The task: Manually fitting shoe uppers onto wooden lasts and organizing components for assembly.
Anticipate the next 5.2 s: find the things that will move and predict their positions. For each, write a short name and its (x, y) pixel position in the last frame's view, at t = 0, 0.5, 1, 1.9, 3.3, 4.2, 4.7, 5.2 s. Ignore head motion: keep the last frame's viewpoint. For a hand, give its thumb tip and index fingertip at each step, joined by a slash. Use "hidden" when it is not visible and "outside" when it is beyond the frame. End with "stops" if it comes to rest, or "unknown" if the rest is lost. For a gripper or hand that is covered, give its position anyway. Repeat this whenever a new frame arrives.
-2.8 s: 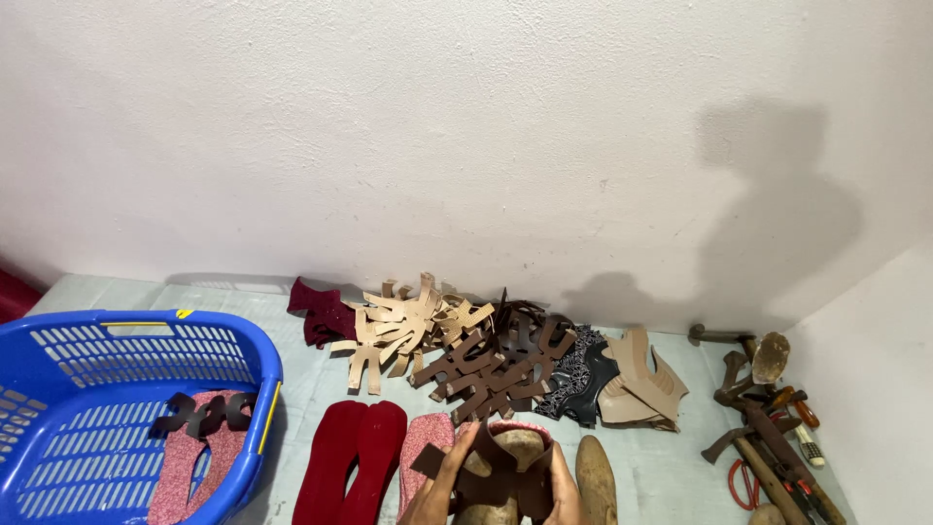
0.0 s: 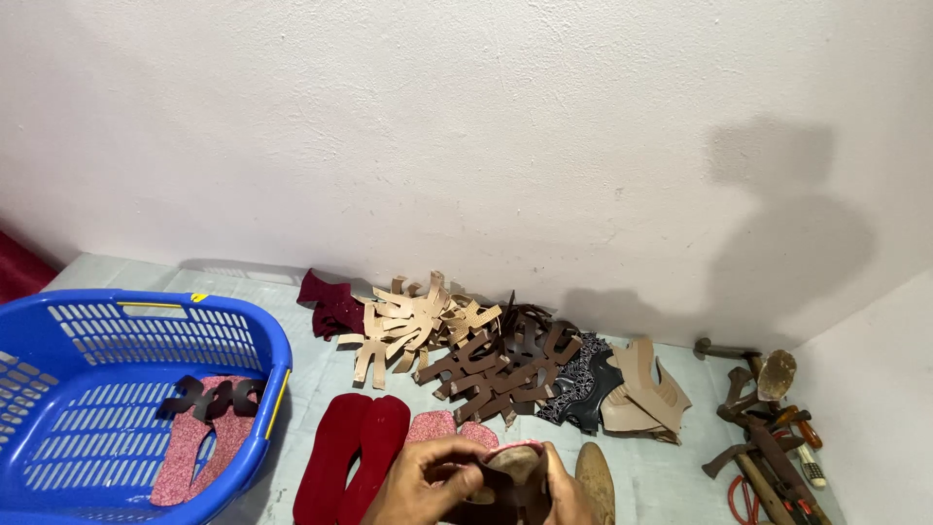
pink sandal with dark brown upper: (499, 496) (490, 498) (492, 499) (477, 509) (474, 490) stops
wooden shoe last: (513, 481) (481, 494) (483, 498) outside (496, 511) (499, 520) (502, 522) (501, 511)
left hand: (477, 473)/(488, 464) (507, 508)/(487, 460) (493, 508)/(483, 472) (466, 517)/(454, 514) (448, 500)/(437, 476) (465, 497)/(467, 490) (465, 501)/(467, 493) (461, 489)/(472, 486)
right hand: outside/(517, 497) (492, 490)/(497, 461) (493, 497)/(505, 451) (536, 511)/(533, 506) (487, 515)/(505, 443) outside/(503, 429) outside/(493, 459) outside/(493, 442)

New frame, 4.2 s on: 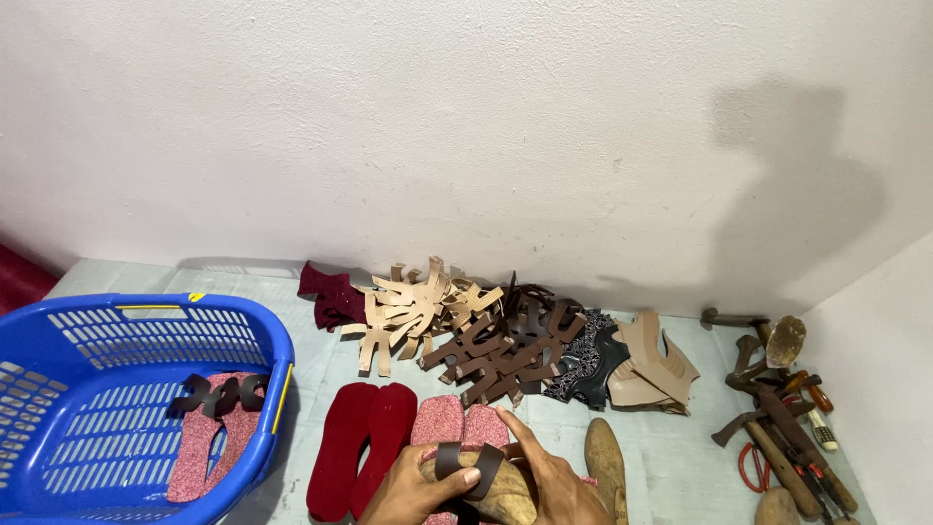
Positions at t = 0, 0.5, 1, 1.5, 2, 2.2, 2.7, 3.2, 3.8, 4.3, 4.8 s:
pink sandal with dark brown upper: (478, 471) (480, 473) (481, 468) (462, 463) (456, 450) (450, 449) (451, 460) (455, 457) (458, 455) (447, 462) (414, 474)
wooden shoe last: (507, 493) (511, 495) (510, 484) (501, 420) (488, 399) (487, 395) (497, 406) (499, 405) (500, 406) (490, 418) (480, 465)
left hand: (473, 473)/(475, 465) (473, 476)/(476, 469) (470, 465)/(481, 461) (430, 432)/(449, 430) (420, 422)/(435, 419) (414, 418)/(434, 417) (423, 428)/(448, 427) (427, 426)/(457, 424) (433, 428)/(455, 427) (428, 435)/(440, 433) (402, 467)/(420, 447)
right hand: (491, 510)/(508, 405) (491, 521)/(500, 435) (510, 519)/(499, 418) (525, 470)/(534, 450) (496, 465)/(503, 461) (495, 461)/(500, 461) (499, 463)/(493, 457) (503, 462)/(502, 436) (502, 459)/(538, 407) (527, 461)/(537, 421) (564, 444)/(545, 434)

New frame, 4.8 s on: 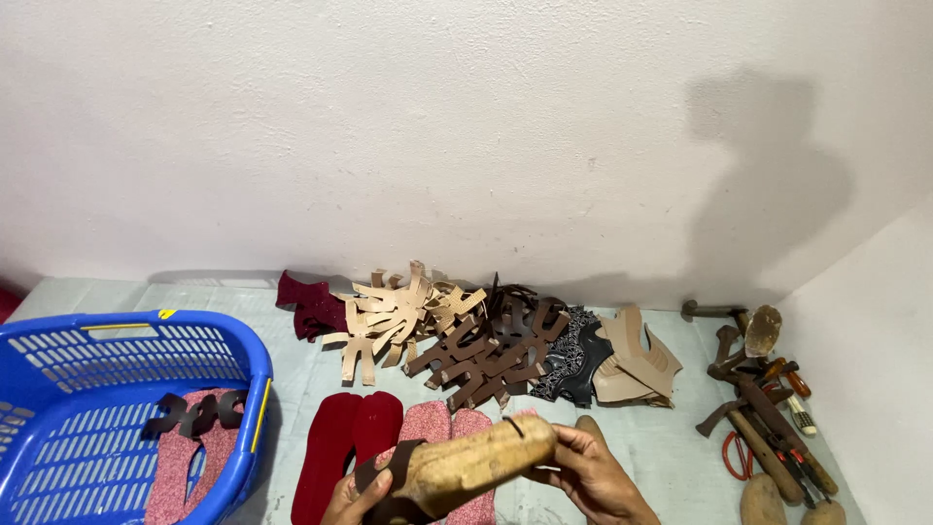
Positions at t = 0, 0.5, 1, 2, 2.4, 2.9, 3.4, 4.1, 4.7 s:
pink sandal with dark brown upper: (399, 478) (406, 473) (405, 475) (464, 495) (452, 506) outside (478, 523) (490, 512) (488, 521)
wooden shoe last: (466, 465) (467, 492) (452, 481) outside (590, 518) (568, 473) (558, 459) stops
left hand: (387, 472)/(405, 451) (377, 489)/(395, 464) (377, 476)/(390, 459) (424, 479)/(433, 475) (412, 485)/(419, 485) (424, 512)/(429, 500) (433, 508)/(439, 500) (478, 489)/(479, 488) (499, 509)/(494, 478)
right hand: (548, 439)/(529, 430) (530, 482)/(515, 444) (571, 471)/(568, 445) outside/(570, 511) outside (560, 491)/(583, 482) outside (529, 510)/(530, 468) outside/(496, 492)

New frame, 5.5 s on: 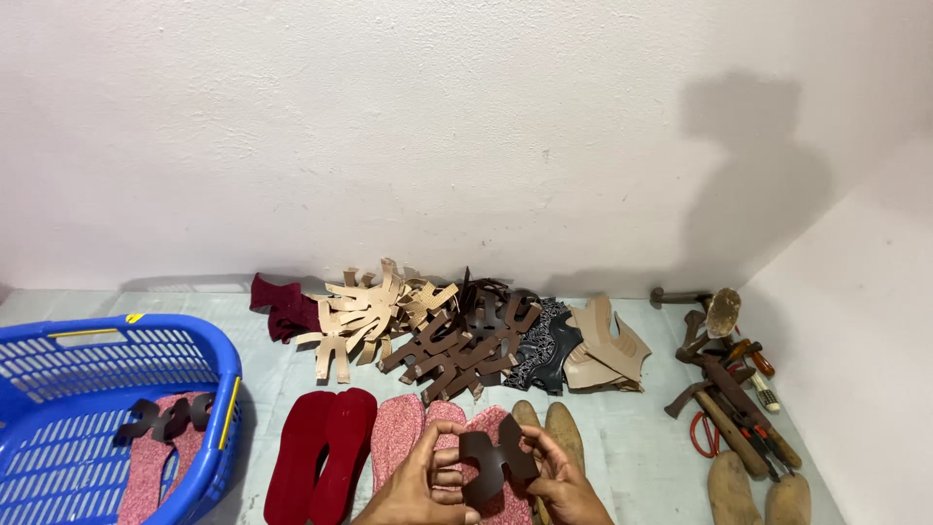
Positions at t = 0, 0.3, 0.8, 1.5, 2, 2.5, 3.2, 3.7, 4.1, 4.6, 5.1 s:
pink sandal with dark brown upper: (496, 472) (498, 469) outside outside outside outside (112, 462) (144, 451) (159, 456) stops
left hand: (473, 508)/(463, 430) (481, 507)/(465, 445) outside/(428, 518) outside outside outside (18, 473)/(13, 419) (80, 451)/(67, 402) (104, 457)/(72, 414) (50, 482)/(52, 443) (96, 510)/(124, 472)
right hand: (531, 488)/(522, 430) (528, 490)/(521, 429) outside/(488, 483) outside outside outside/(89, 494) (79, 442)/(101, 392) (98, 428)/(133, 387) (127, 448)/(176, 385) (100, 466)/(136, 400) (177, 512)/(209, 465)

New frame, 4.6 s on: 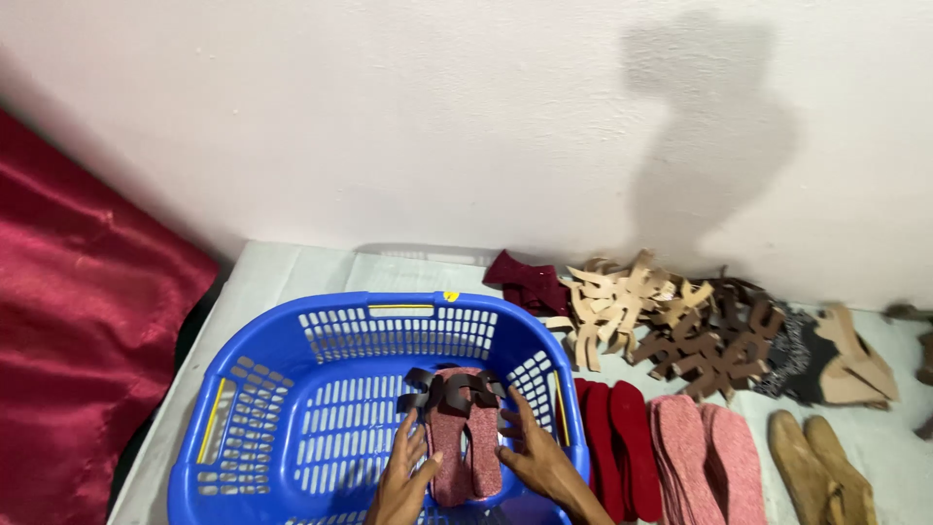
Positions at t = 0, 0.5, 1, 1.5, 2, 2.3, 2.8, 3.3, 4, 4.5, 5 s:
pink patterned insole: (735, 467) (735, 467) (735, 467) (735, 467) (735, 467) (735, 467) (735, 467) (735, 467) (734, 482) (757, 483) (779, 490)
left hand: (438, 457)/(411, 414) (486, 492)/(475, 452) outside/(511, 489) outside outside outside (752, 476)/(734, 468) (752, 472)/(729, 470) (733, 484)/(719, 473) (751, 487)/(740, 474) (776, 497)/(763, 486)
right hand: (500, 451)/(514, 387) (545, 503)/(556, 458) outside/(631, 515) outside outside outside (853, 512)/(844, 481) (774, 480)/(768, 457) (756, 483)/(746, 462) (819, 498)/(812, 476) (868, 517)/(881, 496)

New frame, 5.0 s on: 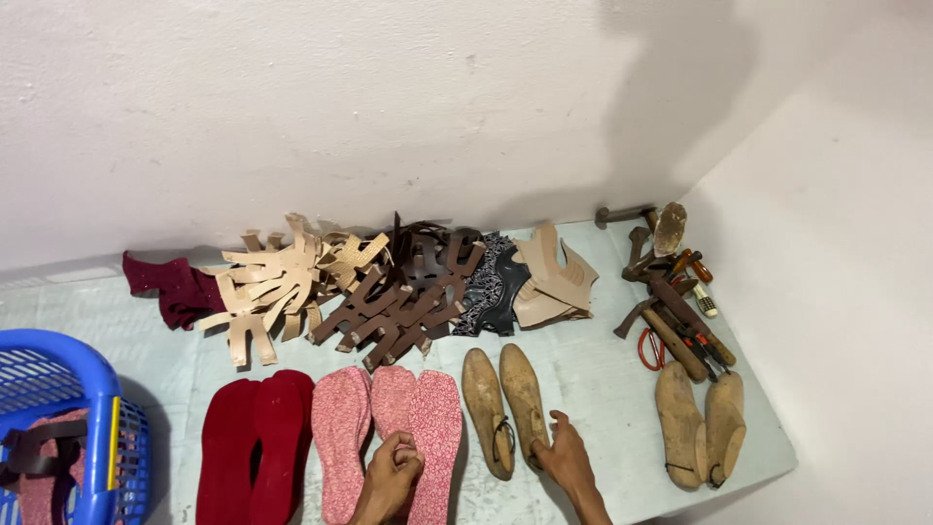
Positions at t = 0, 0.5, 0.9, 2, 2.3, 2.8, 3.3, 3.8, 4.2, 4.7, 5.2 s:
wooden shoe last with black loop: (525, 404) (524, 410) (530, 417) (414, 417) (402, 409) (399, 404) (376, 417) (361, 420) (360, 432) (297, 451) (297, 435)
pink patterned insole: (434, 448) (454, 440) (456, 441) (353, 435) (346, 430) (333, 424) (331, 412) (320, 409) (317, 421) (294, 436) (297, 417)
left hand: (422, 460)/(418, 449) (439, 459)/(435, 446) (441, 453)/(434, 443) (360, 459)/(352, 438) (353, 465)/(323, 410) (333, 466)/(311, 398) (364, 500)/(286, 388) (364, 513)/(317, 389) outside/(315, 399) (292, 510)/(211, 391) (268, 507)/(183, 406)
right hand: (536, 442)/(555, 413) (520, 436)/(547, 405) (531, 440)/(555, 413) (423, 484)/(443, 414) (406, 481)/(437, 410) (399, 474)/(434, 404) (401, 455)/(428, 400) (398, 463)/(419, 402) (376, 491)/(421, 409) (432, 480)/(434, 443) (390, 517)/(419, 440)

